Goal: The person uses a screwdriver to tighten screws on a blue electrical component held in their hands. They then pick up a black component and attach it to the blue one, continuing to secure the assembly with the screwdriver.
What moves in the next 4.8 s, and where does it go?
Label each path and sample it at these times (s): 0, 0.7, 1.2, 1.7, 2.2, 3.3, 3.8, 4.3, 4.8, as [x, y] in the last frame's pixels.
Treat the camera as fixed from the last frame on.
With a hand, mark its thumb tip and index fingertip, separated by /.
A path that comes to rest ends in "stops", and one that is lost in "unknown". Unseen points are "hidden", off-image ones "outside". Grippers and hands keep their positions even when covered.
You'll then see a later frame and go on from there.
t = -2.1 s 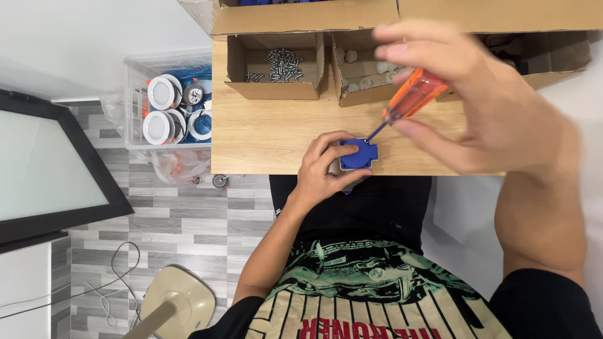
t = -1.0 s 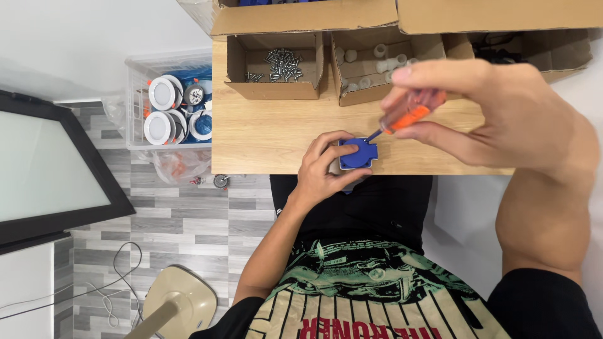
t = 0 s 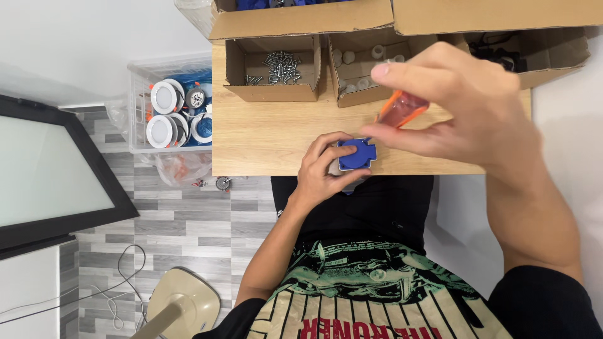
orange-handled screwdriver: [390, 116] [391, 124] [387, 125] [386, 115] [386, 129] [380, 118] [375, 121] [374, 124] [380, 115]
small silver screw: [366, 141] [365, 141] [366, 141] [366, 141] [365, 141] [363, 137] [346, 129] [338, 126] [343, 130]
left hand: [369, 173]/[353, 148] [369, 172]/[353, 148] [369, 173]/[353, 148] [369, 173]/[354, 149] [369, 173]/[353, 149] [370, 172]/[353, 150] [371, 171]/[350, 150] [373, 168]/[351, 149] [377, 161]/[352, 147]
right hand: [358, 114]/[381, 75] [383, 141]/[384, 90] [368, 122]/[368, 96] [362, 122]/[376, 72] [398, 143]/[370, 97] [380, 127]/[376, 78] [386, 133]/[372, 89] [382, 148]/[396, 90] [378, 126]/[410, 75]

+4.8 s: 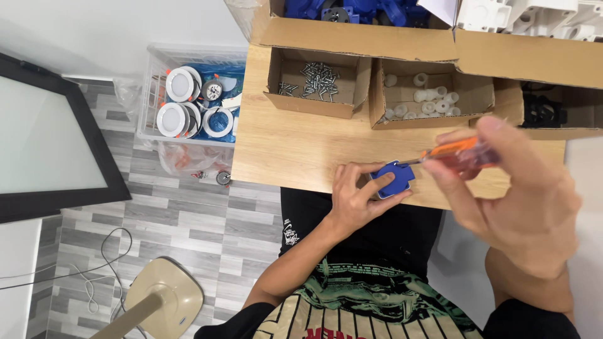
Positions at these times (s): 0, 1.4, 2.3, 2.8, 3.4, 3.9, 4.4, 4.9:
orange-handled screwdriver: [439, 156] [391, 79] [489, 129] [483, 189] [471, 197] [474, 198] [473, 200] [526, 210]
small silver screw: hidden hidden [371, 96] [356, 178] [351, 191] [354, 193] [353, 192] [380, 223]
left hand: [410, 192]/[390, 176] [406, 195]/[394, 178] [390, 197]/[372, 165] [362, 187]/[356, 164] [359, 193]/[353, 190] [362, 196]/[356, 195] [360, 197]/[351, 191] [394, 238]/[386, 199]
right hand: [433, 166]/[484, 124] [390, 83]/[412, 59] [526, 139]/[591, 139] [540, 197]/[580, 185] [525, 201]/[557, 190] [528, 204]/[562, 191] [524, 208]/[561, 198] outside/[594, 189]

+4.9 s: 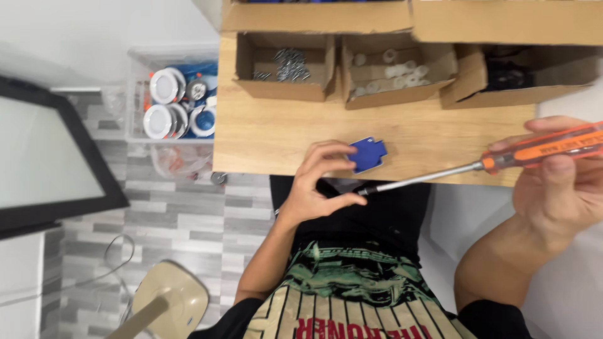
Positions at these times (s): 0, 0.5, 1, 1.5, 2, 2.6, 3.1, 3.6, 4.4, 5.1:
orange-handled screwdriver: [490, 163] [475, 133] [446, 137] [443, 144] [438, 152] [438, 164] [429, 153] [428, 147] [422, 163] [430, 179]
small silver screw: [355, 193] [390, 157] stops
left hand: [366, 204]/[354, 166] [364, 177]/[367, 126] [365, 177]/[373, 132] stops
right hand: [559, 155]/[551, 134] [516, 130]/[593, 79] [461, 148]/[523, 83] [419, 160]/[464, 105] [422, 174]/[457, 113] [457, 179]/[428, 148] [387, 158]/[441, 116] [409, 159]/[442, 108] [426, 182]/[415, 145] [448, 186]/[403, 174]

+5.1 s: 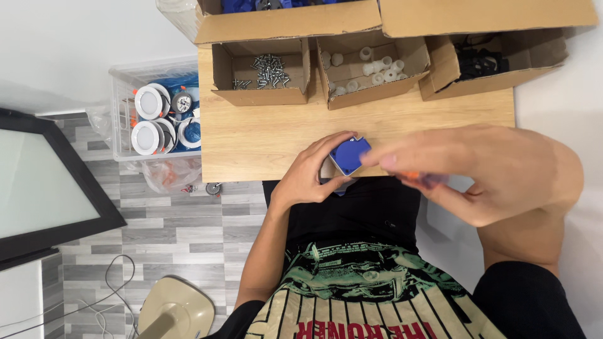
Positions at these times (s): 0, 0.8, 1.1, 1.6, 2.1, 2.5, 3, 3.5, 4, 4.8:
orange-handled screwdriver: [407, 174] [392, 153] [396, 157] [390, 151] [390, 147] [386, 123] [431, 128] [323, 51] [316, 52] [393, 86]
small silver screw: [351, 140] [352, 140] [352, 140] [349, 139] [348, 139] [340, 144] hidden hidden hidden [342, 146]
small silver screw: [366, 157] [366, 157] [367, 157] [367, 153] [366, 149] [357, 137] [363, 141] stops
left hand: [351, 178]/[353, 135] [352, 179]/[353, 134] [353, 179]/[354, 135] [357, 178]/[351, 134] [358, 180]/[349, 135] [367, 171]/[334, 139] [364, 168]/[338, 141] [361, 162]/[338, 137] [359, 159]/[337, 136] [346, 177]/[323, 135]
right hand: [426, 180]/[380, 172] [397, 166]/[386, 130] [414, 169]/[385, 147] [355, 155]/[394, 115] [395, 162]/[380, 138] [371, 136]/[413, 86] [445, 122]/[443, 121] [338, 62]/[362, 38] [328, 64]/[353, 40] [425, 95]/[479, 82]

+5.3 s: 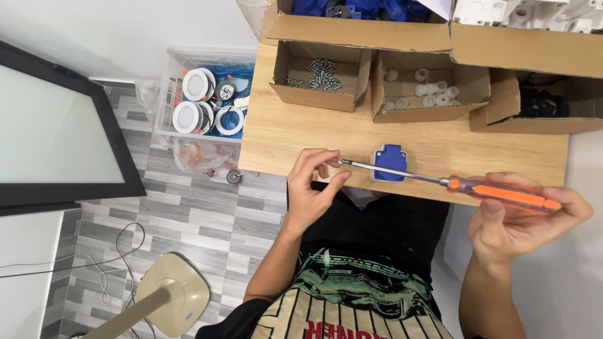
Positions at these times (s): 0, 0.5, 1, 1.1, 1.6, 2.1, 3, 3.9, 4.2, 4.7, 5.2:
orange-handled screwdriver: [452, 184] [456, 193] [454, 185] [453, 186] [453, 188] [456, 192] [519, 176] [471, 171] [477, 171] [467, 181] [466, 180]
small silver screw: [342, 161] [344, 171] [341, 170] [341, 170] [344, 170] [347, 176] [419, 183] [410, 178] stops
left hand: [348, 171]/[338, 155] [345, 172]/[345, 165] [336, 172]/[339, 165] [339, 174]/[341, 167] [343, 175]/[345, 167] [348, 179]/[350, 173] [399, 192]/[405, 149] [392, 185]/[401, 148] stops
right hand: [493, 199]/[548, 193] [498, 209]/[552, 202] [495, 197]/[538, 191] [493, 198]/[536, 191] [493, 201]/[541, 195] [494, 208]/[546, 201] [560, 182]/outside [446, 178]/[527, 124] [493, 191]/[513, 134] [433, 197]/[501, 152] [487, 198]/[504, 146]

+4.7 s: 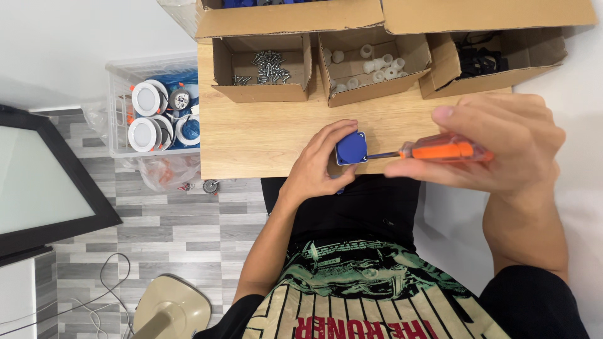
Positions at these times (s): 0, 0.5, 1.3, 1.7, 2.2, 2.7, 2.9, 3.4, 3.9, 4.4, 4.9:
orange-handled screwdriver: [417, 151] [414, 151] [407, 160] [402, 155] [403, 161] [398, 154] [398, 157] [396, 155] [400, 160] [396, 154] [398, 162]
small silver screw: [365, 158] [365, 158] [364, 158] [366, 159] [365, 158] [366, 158] [367, 158] [366, 158] [367, 160] [370, 166] [373, 180]
right hand: [390, 173]/[443, 116] [438, 164]/[438, 110] [432, 175]/[413, 142] [374, 164]/[409, 126] [442, 167]/[401, 143] [370, 178]/[402, 120] [417, 172]/[397, 136] [361, 171]/[401, 118] [422, 175]/[372, 150] [360, 183]/[392, 118] [392, 178]/[395, 130]

